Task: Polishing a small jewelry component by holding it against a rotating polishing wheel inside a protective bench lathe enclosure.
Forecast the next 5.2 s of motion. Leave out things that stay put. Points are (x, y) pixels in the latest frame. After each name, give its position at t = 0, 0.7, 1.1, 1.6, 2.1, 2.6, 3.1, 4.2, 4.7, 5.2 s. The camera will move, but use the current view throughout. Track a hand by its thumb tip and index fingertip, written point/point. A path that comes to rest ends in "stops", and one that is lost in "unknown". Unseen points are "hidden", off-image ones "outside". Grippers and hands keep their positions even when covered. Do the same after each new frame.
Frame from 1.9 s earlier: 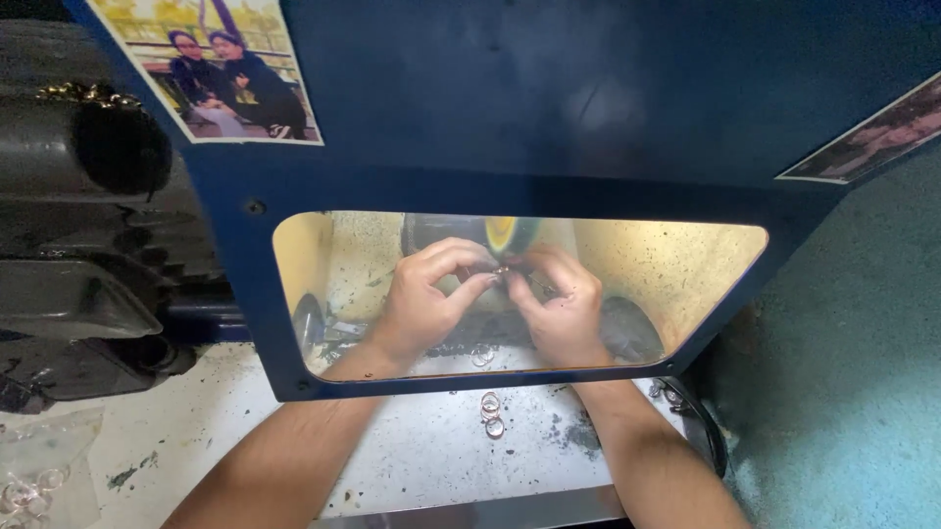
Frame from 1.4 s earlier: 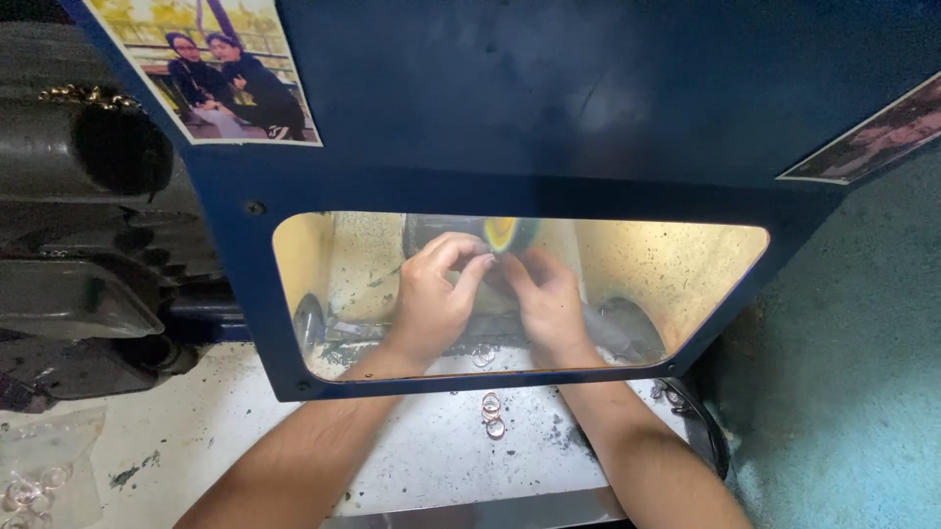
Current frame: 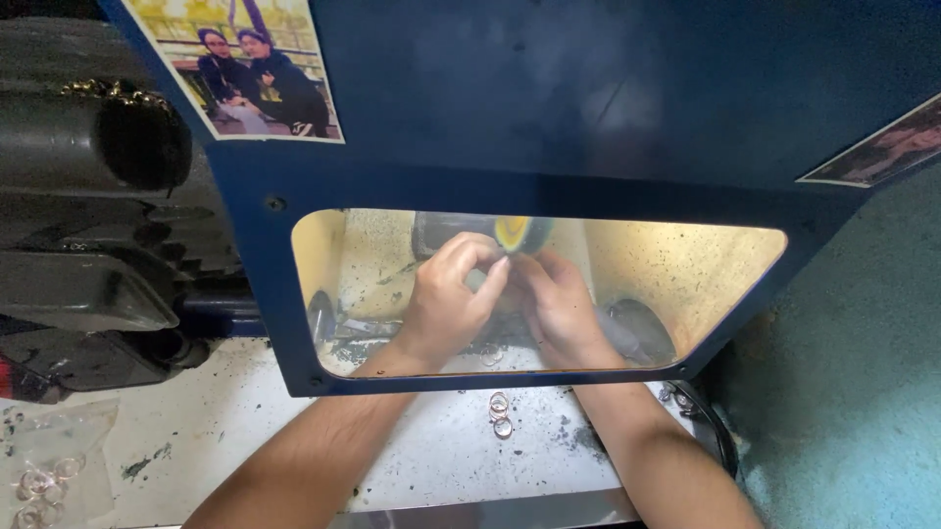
small shiny metal ring: (509, 257) (521, 279) (521, 273) (501, 249) (507, 251) (520, 278) (513, 267) (503, 260) (506, 263) (512, 282)
left hand: (505, 259)/(503, 269) (514, 282)/(515, 281) (515, 277)/(516, 267) (491, 247)/(501, 246) (497, 252)/(505, 249) (513, 276)/(518, 271) (509, 263)/(520, 268) (500, 258)/(514, 261) (502, 258)/(516, 263) (503, 277)/(512, 273)
right hand: (513, 251)/(494, 250) (523, 276)/(520, 268) (523, 269)/(524, 260) (502, 250)/(501, 251) (507, 253)/(505, 252) (525, 279)/(527, 274) (516, 274)/(524, 267) (504, 264)/(513, 257) (508, 264)/(513, 258) (511, 289)/(520, 284)

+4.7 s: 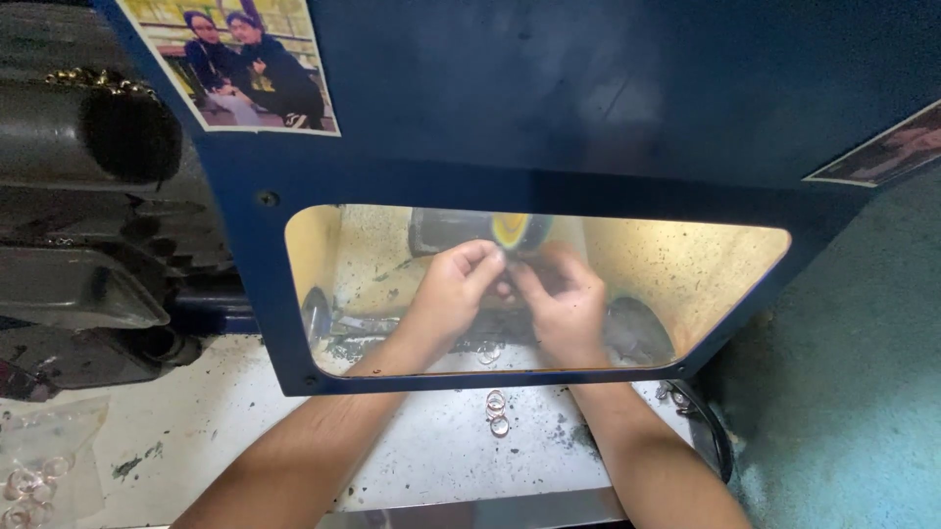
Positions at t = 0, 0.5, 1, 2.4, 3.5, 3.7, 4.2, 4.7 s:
small shiny metal ring: (507, 260) (513, 280) (508, 258) (511, 261) (516, 275) (506, 260) (511, 264) (513, 263)
left hand: (502, 255)/(517, 261) (504, 274)/(513, 270) (500, 255)/(506, 250) (500, 261)/(509, 257) (505, 272)/(513, 266) (498, 256)/(508, 254) (498, 263)/(509, 257) (511, 260)/(522, 262)
right hand: (509, 261)/(515, 255) (512, 286)/(521, 281) (508, 260)/(507, 254) (509, 265)/(504, 263) (521, 274)/(523, 262) (504, 260)/(501, 257) (513, 274)/(511, 266) (508, 272)/(513, 260)

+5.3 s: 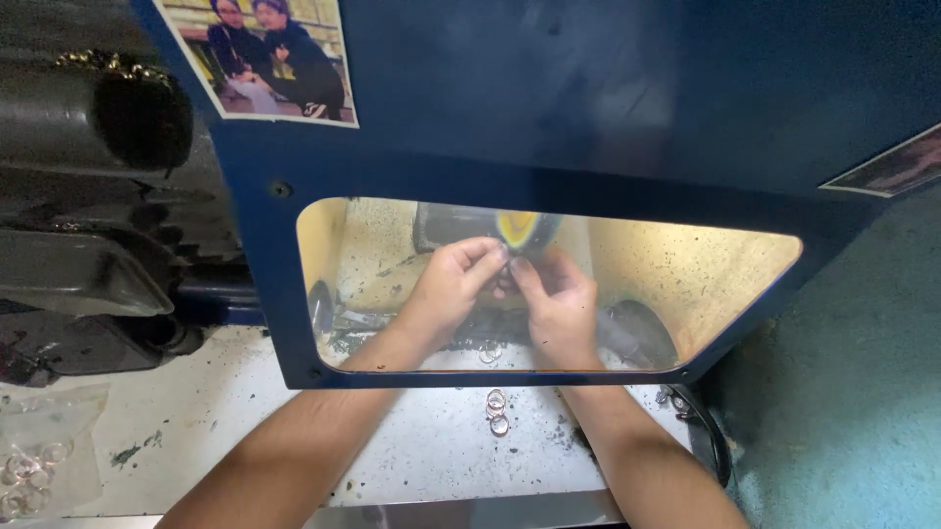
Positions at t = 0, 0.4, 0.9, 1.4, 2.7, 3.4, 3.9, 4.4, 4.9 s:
small shiny metal ring: (509, 256) (517, 271) (510, 252) (517, 279) (508, 252) (526, 276) (516, 270) stops
left hand: (505, 251)/(520, 256) (515, 262)/(530, 268) (506, 248)/(520, 256) (510, 277)/(517, 268) (502, 246)/(511, 243) (514, 272)/(518, 269) (507, 261)/(517, 264) stops
right hand: (506, 256)/(509, 254) (518, 279)/(525, 273) (500, 256)/(505, 253) (523, 279)/(527, 276) (506, 249)/(502, 249) (526, 275)/(530, 270) (519, 276)/(524, 268) (515, 265)/(524, 257) (516, 262)/(523, 258)

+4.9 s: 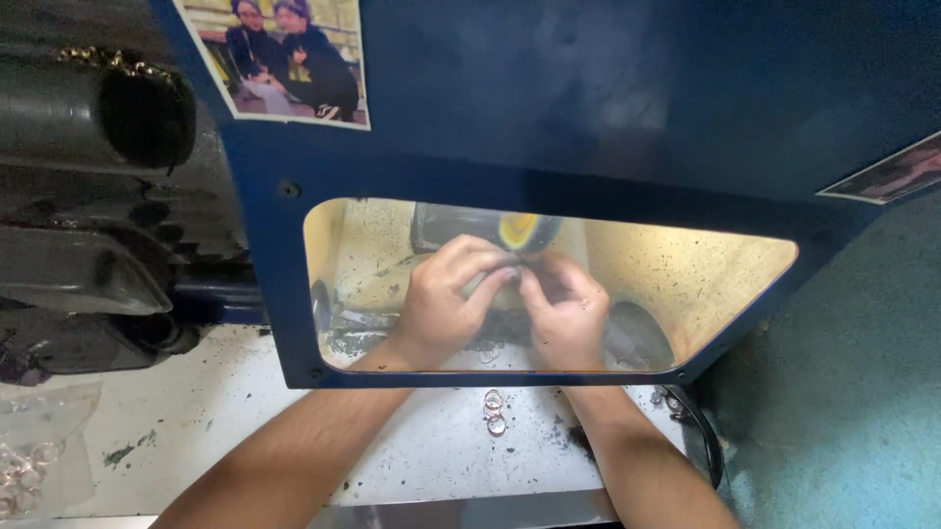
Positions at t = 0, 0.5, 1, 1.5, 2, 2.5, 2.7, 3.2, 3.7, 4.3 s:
small shiny metal ring: (519, 266) (530, 271) (524, 265) (521, 266) (525, 267) (524, 284) (521, 265) (516, 282) (523, 292) (525, 271)
left hand: (513, 265)/(517, 260) (526, 282)/(527, 274) (517, 267)/(521, 264) (514, 266)/(517, 264) (518, 266)/(519, 263) (517, 278)/(522, 268) (513, 266)/(520, 261) (508, 278)/(512, 273) (519, 287)/(521, 282) (516, 271)/(521, 267)
right hand: (516, 265)/(523, 261) (526, 271)/(530, 266) (526, 266)/(533, 261) (514, 265)/(518, 259) (522, 268)/(533, 258) (530, 288)/(532, 283) (525, 268)/(518, 266) (522, 283)/(524, 273) (535, 290)/(535, 285) (535, 269)/(537, 260)

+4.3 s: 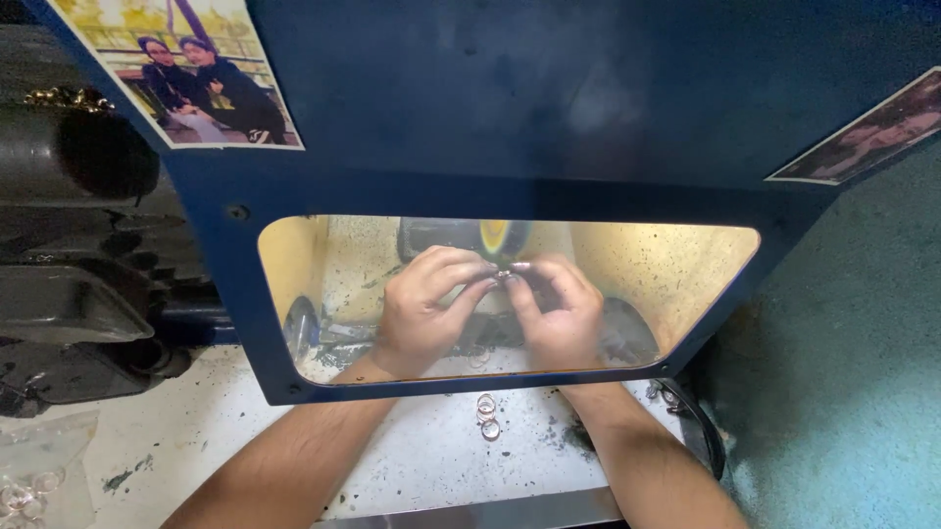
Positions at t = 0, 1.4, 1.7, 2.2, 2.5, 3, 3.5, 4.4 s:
small shiny metal ring: (501, 275) (508, 276) (504, 269) (491, 257) (499, 290) (494, 290) (498, 274) (495, 271)
left hand: (492, 275)/(495, 271) (513, 287)/(507, 285) (497, 273)/(498, 267) (484, 251)/(491, 251) (491, 280)/(497, 276) (484, 279)/(494, 279) (492, 279)/(495, 265) (491, 271)/(489, 269)
right hand: (512, 271)/(514, 263) (511, 274)/(501, 269) (506, 272)/(503, 264) (496, 254)/(493, 264) (502, 297)/(503, 287) (499, 298)/(499, 287) (501, 273)/(503, 269) (498, 268)/(501, 265)

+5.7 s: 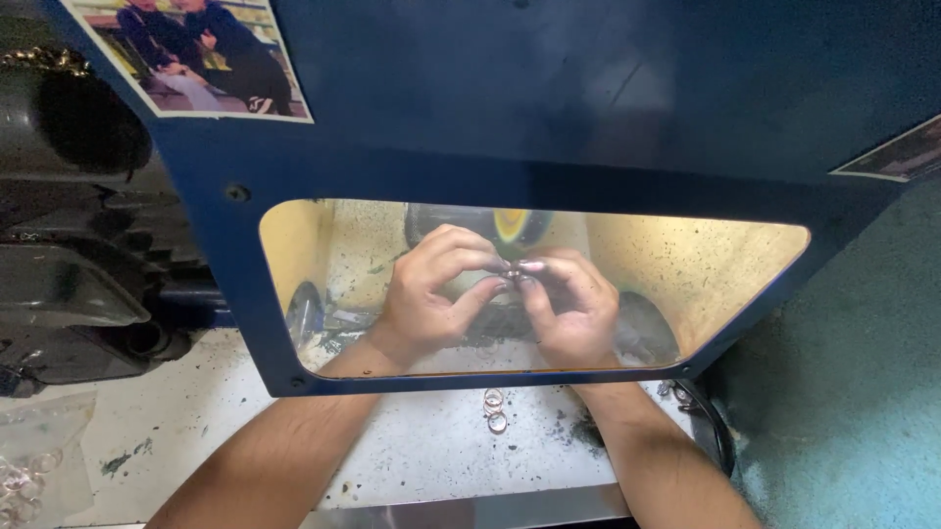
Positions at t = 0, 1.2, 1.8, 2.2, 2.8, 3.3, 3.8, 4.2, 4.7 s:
small shiny metal ring: (512, 273) (516, 261) (514, 268) (508, 268) (509, 252) (522, 270) (514, 255) (517, 261) (518, 279)
left hand: (506, 275)/(506, 270) (508, 262)/(509, 259) (502, 265)/(505, 260) (496, 257)/(497, 247) (505, 252)/(503, 250) (517, 280)/(517, 270) (505, 260)/(507, 252) (506, 264)/(511, 257) (510, 275)/(515, 262)
right hand: (527, 275)/(524, 263) (524, 262)/(522, 257) (522, 268)/(522, 259) (510, 270)/(517, 260) (506, 246)/(509, 241) (519, 270)/(526, 263) (514, 259)/(517, 248) (516, 260)/(520, 252) (520, 282)/(525, 279)

